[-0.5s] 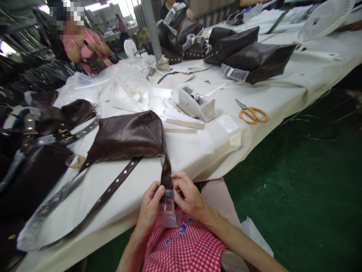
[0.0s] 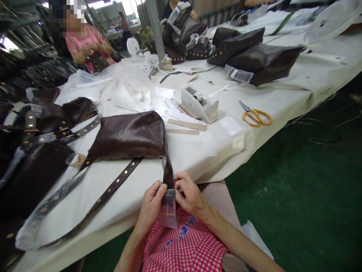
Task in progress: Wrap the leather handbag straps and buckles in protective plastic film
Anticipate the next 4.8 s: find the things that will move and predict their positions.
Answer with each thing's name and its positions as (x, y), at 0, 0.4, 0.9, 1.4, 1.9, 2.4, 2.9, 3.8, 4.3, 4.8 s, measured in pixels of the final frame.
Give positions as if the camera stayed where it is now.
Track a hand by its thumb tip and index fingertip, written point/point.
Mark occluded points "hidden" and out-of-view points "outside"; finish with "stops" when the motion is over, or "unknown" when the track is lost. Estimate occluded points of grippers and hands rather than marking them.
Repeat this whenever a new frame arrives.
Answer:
brown leather handbag with studded strap: (130, 137) (128, 137) (125, 141) (127, 140) (125, 140) (123, 138) (120, 137) (118, 137) (113, 140) (114, 143)
short clear plastic sleeve: (168, 209) (159, 209) (144, 216) (144, 215) (139, 217) (135, 205) (144, 176) (155, 185) (130, 192) (135, 184)
left hand: (166, 185)/(161, 196) (164, 188)/(170, 190) (165, 192)/(171, 192) (165, 197)/(172, 202) (163, 191)/(168, 196) (159, 178)/(166, 181) (159, 164)/(165, 165) (158, 153)/(161, 154) (151, 158)/(155, 158) (165, 179)/(164, 175)
right hand: (177, 190)/(175, 193) (179, 186)/(177, 189) (176, 188)/(173, 186) (177, 190)/(173, 183) (178, 189)/(170, 183) (178, 175)/(174, 178) (178, 163)/(176, 165) (161, 154)/(167, 154) (154, 160)/(163, 160) (147, 156)/(158, 158)

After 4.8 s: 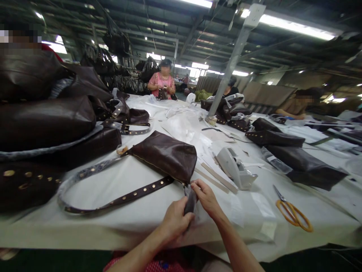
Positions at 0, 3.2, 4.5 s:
brown leather handbag with studded strap: (166, 156) (173, 154) (162, 151)
orange-handled scissors: (291, 211) hidden (189, 182)
short clear plastic sleeve: (190, 202) (207, 190) (207, 190)
long clear plastic sleeve: (69, 185) (112, 227) (108, 239)
left hand: (191, 214)/(191, 210) (137, 182)/(136, 187) (137, 210)/(139, 207)

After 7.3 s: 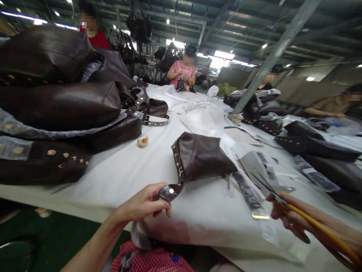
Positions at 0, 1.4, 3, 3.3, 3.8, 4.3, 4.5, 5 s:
brown leather handbag with studded strap: (200, 157) (216, 163) (213, 161) (214, 163) (211, 155) (209, 152) (202, 156) (205, 155)
orange-handled scissors: (294, 212) outside (335, 220) outside outside outside hidden hidden
long clear plastic sleeve: (139, 230) (201, 223) (179, 231) (176, 239) (162, 218) (95, 232) (99, 232) (122, 223)
left hand: (166, 210)/(167, 207) (206, 225)/(205, 225) (196, 213)/(189, 217) (189, 208)/(186, 219) (163, 220)/(161, 193) (87, 257)/(104, 250) (96, 249)/(109, 245) (131, 223)/(128, 227)
right hand: (277, 207)/(265, 201) outside/(216, 271) (315, 209)/(308, 211) (214, 210)/(205, 200) (178, 185)/(178, 189) (174, 177)/(167, 176) (169, 180)/(167, 178) (166, 183)/(168, 183)

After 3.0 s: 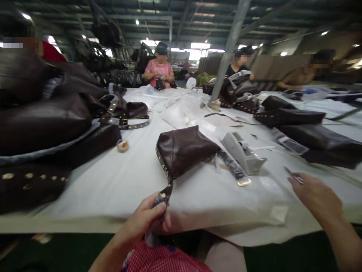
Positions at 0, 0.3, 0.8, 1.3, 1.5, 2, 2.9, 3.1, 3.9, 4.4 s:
brown leather handbag with studded strap: (184, 150) (185, 152) (184, 145) (180, 143) (177, 148) (180, 146) (185, 143) stops
orange-handled scissors: (299, 180) (309, 188) stops
long clear plastic sleeve: (154, 223) (152, 230) (144, 214) (69, 241) (78, 240) (103, 227) (134, 199) (134, 199) (119, 205) (119, 209)
left hand: (169, 202)/(167, 208) (163, 199)/(164, 210) (145, 216)/(143, 191) (58, 265)/(79, 256) (74, 257)/(91, 250) (108, 225)/(109, 230) (143, 191)/(137, 201) (147, 186)/(140, 194) (119, 215)/(116, 222) (124, 217)/(120, 222)
right hand: (287, 174)/(283, 177) (190, 196)/(179, 189) (157, 180)/(159, 184) (154, 173)/(147, 174) (151, 177)/(150, 176) (149, 180)/(152, 180) (152, 166)/(152, 167) (150, 166)/(152, 168) (150, 183)/(143, 179) (144, 182)/(146, 181)

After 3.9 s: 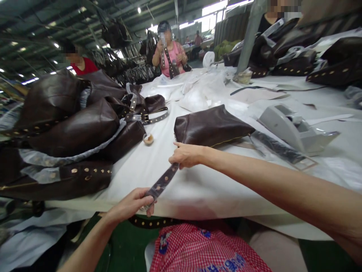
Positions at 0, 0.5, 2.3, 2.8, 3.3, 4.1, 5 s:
brown leather handbag with studded strap: (212, 127) (213, 129) (223, 126) (207, 122) (203, 124) (204, 124) (207, 125)
long clear plastic sleeve: (156, 190) (156, 194) (215, 185) (215, 207) (198, 207) (206, 193) (218, 203)
right hand: (179, 171)/(172, 167) (174, 170)/(175, 170) outside unknown

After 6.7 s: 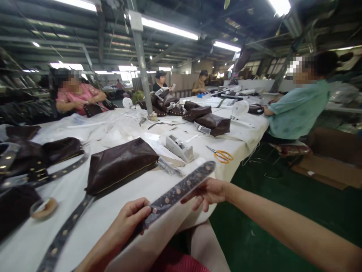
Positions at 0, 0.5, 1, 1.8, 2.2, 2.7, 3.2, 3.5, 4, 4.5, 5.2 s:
brown leather handbag with studded strap: (121, 165) (119, 166) (113, 168) (117, 168) (116, 168) (116, 169) (115, 168) (116, 167) stops
long clear plastic sleeve: (156, 210) (151, 211) (131, 229) outside outside outside outside outside outside outside outside
left hand: (156, 208)/(149, 219) (140, 229)/(137, 235) (108, 223)/(112, 207) (155, 226)/(155, 231) (149, 228)/(148, 218) (143, 222)/(143, 216) (152, 215)/(147, 207) (154, 212)/(145, 198) (161, 217)/(158, 204) (158, 221)/(158, 217) (155, 231)/(156, 232)
right hand: (191, 192)/(182, 198) (179, 155)/(176, 163) (146, 181)/(153, 195) (157, 193)/(151, 193) (151, 209)/(153, 209) (159, 207)/(156, 202) (160, 204)/(157, 214) (156, 205)/(154, 208) (160, 212)/(162, 214) (160, 214)/(162, 213) (162, 220)/(164, 219)

